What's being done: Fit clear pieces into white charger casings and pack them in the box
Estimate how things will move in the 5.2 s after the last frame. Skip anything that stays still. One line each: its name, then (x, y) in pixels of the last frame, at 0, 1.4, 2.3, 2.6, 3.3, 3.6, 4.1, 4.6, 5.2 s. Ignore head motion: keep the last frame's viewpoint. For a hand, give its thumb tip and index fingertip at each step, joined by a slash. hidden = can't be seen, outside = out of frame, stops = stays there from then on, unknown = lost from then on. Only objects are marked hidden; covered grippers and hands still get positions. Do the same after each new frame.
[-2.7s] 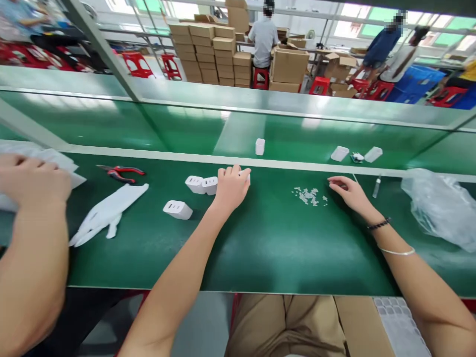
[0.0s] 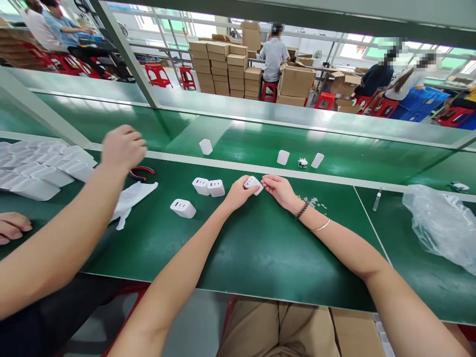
left hand: (258, 186)/(256, 185) (264, 187)/(261, 180) (264, 194)/(260, 181) (263, 195)/(260, 183) (264, 195)/(261, 184) (263, 195)/(260, 184) (264, 194)/(260, 183) (265, 189)/(261, 184) (264, 190)/(259, 183)
right hand: (263, 178)/(263, 177) (265, 179)/(266, 180) (265, 182)/(267, 182) (265, 184)/(270, 185) (265, 184)/(271, 187) (265, 183)/(271, 186) (265, 183)/(271, 186) (264, 186)/(271, 187) (263, 188)/(270, 189)

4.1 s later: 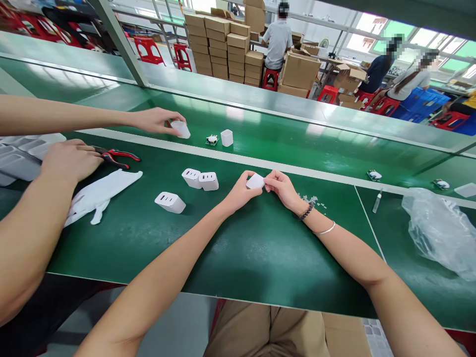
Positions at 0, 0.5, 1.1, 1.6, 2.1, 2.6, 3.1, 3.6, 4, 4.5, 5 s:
right hand: (264, 180)/(270, 183) (263, 183)/(270, 184) (262, 185)/(269, 186) (260, 187)/(267, 188) (260, 187)/(263, 190) (262, 193)/(263, 194) stops

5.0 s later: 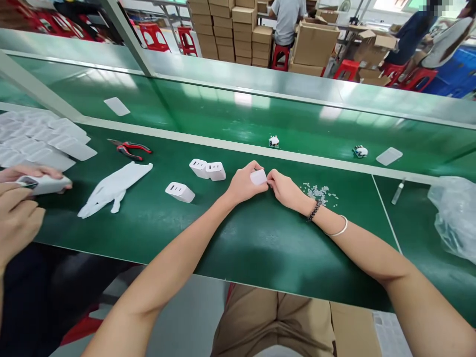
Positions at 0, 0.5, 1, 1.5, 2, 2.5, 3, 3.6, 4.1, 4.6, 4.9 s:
white charger casing: (258, 177) (256, 177) (259, 178) (255, 179) (254, 184) (249, 201) (292, 165) (268, 139) (262, 167) (257, 170) (254, 172)
left hand: (267, 186)/(263, 175) (266, 186)/(263, 174) (268, 186)/(262, 176) (265, 192)/(262, 179) (264, 197)/(260, 181) (262, 234)/(252, 200) unknown
right hand: (269, 182)/(270, 185) (269, 182)/(270, 185) (269, 181)/(270, 186) (267, 186)/(268, 192) (264, 192)/(266, 196) (262, 222)/(263, 225) unknown

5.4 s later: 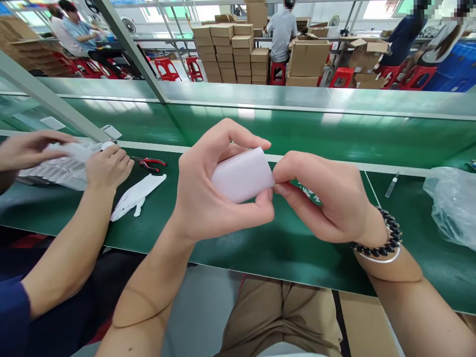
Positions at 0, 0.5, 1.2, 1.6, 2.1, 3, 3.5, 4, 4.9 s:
white charger casing: (242, 176) (240, 173) (241, 180) (243, 181) (243, 170) (208, 147) (190, 135) stops
white charger casing: (221, 178) (221, 178) (221, 178) (221, 178) (221, 178) (221, 178) (221, 178) (243, 155) (268, 171)
left hand: (267, 194)/(274, 157) (264, 195)/(257, 165) (262, 195)/(253, 169) (267, 196)/(256, 171) (263, 184)/(251, 163) (265, 169)/(257, 166) (270, 175)/(269, 177) (249, 164)/(247, 165) (275, 175)/(271, 170)
right hand: (284, 184)/(279, 200) (274, 180)/(272, 192) (271, 189)/(267, 202) (271, 188)/(266, 205) (266, 177)/(265, 189) (261, 176)/(250, 177) (256, 148)/(256, 129) (241, 159)/(241, 152) (302, 181)/(304, 182)

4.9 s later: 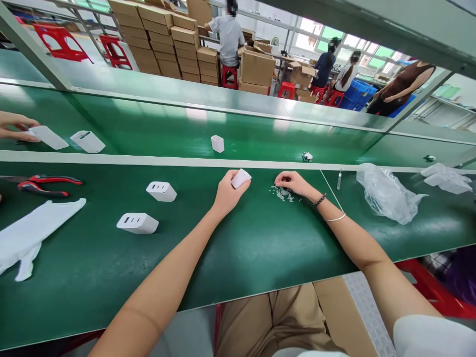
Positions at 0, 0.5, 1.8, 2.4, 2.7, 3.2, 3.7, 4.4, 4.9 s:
left hand: (249, 182)/(244, 177) (250, 183)/(244, 178) (250, 183)/(248, 176) (249, 184)/(247, 175) (252, 188)/(248, 178) (255, 188)/(247, 174) (248, 183)/(246, 174) (249, 188)/(242, 177) (244, 191)/(242, 179)
right hand: (275, 184)/(276, 185) (276, 183)/(277, 187) (249, 171)/(250, 176) (248, 171)/(246, 172) (247, 178)/(249, 177) (250, 180)/(256, 182) (248, 183)/(252, 184) (247, 187)/(252, 192) (247, 188)/(250, 195)

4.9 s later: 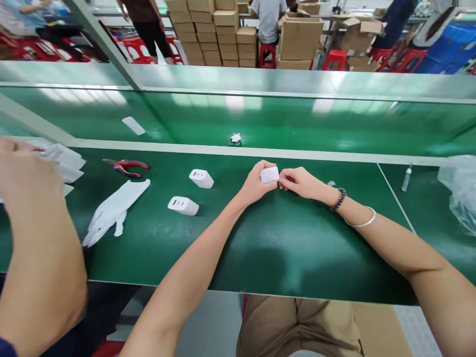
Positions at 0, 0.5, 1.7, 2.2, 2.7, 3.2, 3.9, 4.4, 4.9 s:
white charger casing: (269, 175) (268, 174) (267, 174) (268, 175) (268, 174) (272, 176) (276, 179) (274, 181) (285, 172)
left hand: (276, 183)/(275, 170) (277, 182)/(275, 170) (277, 183)/(274, 170) (278, 183)/(274, 170) (278, 183)/(274, 170) (272, 172)/(281, 174) (271, 167)/(281, 181) (277, 163)/(283, 180) (279, 173)/(290, 172)
right hand: (280, 181)/(283, 188) (279, 181)/(282, 188) (278, 183)/(282, 187) (279, 182)/(282, 186) (278, 182)/(281, 187) (268, 189)/(273, 170) (274, 190)/(275, 165) (279, 187)/(272, 170) (284, 180)/(283, 162)

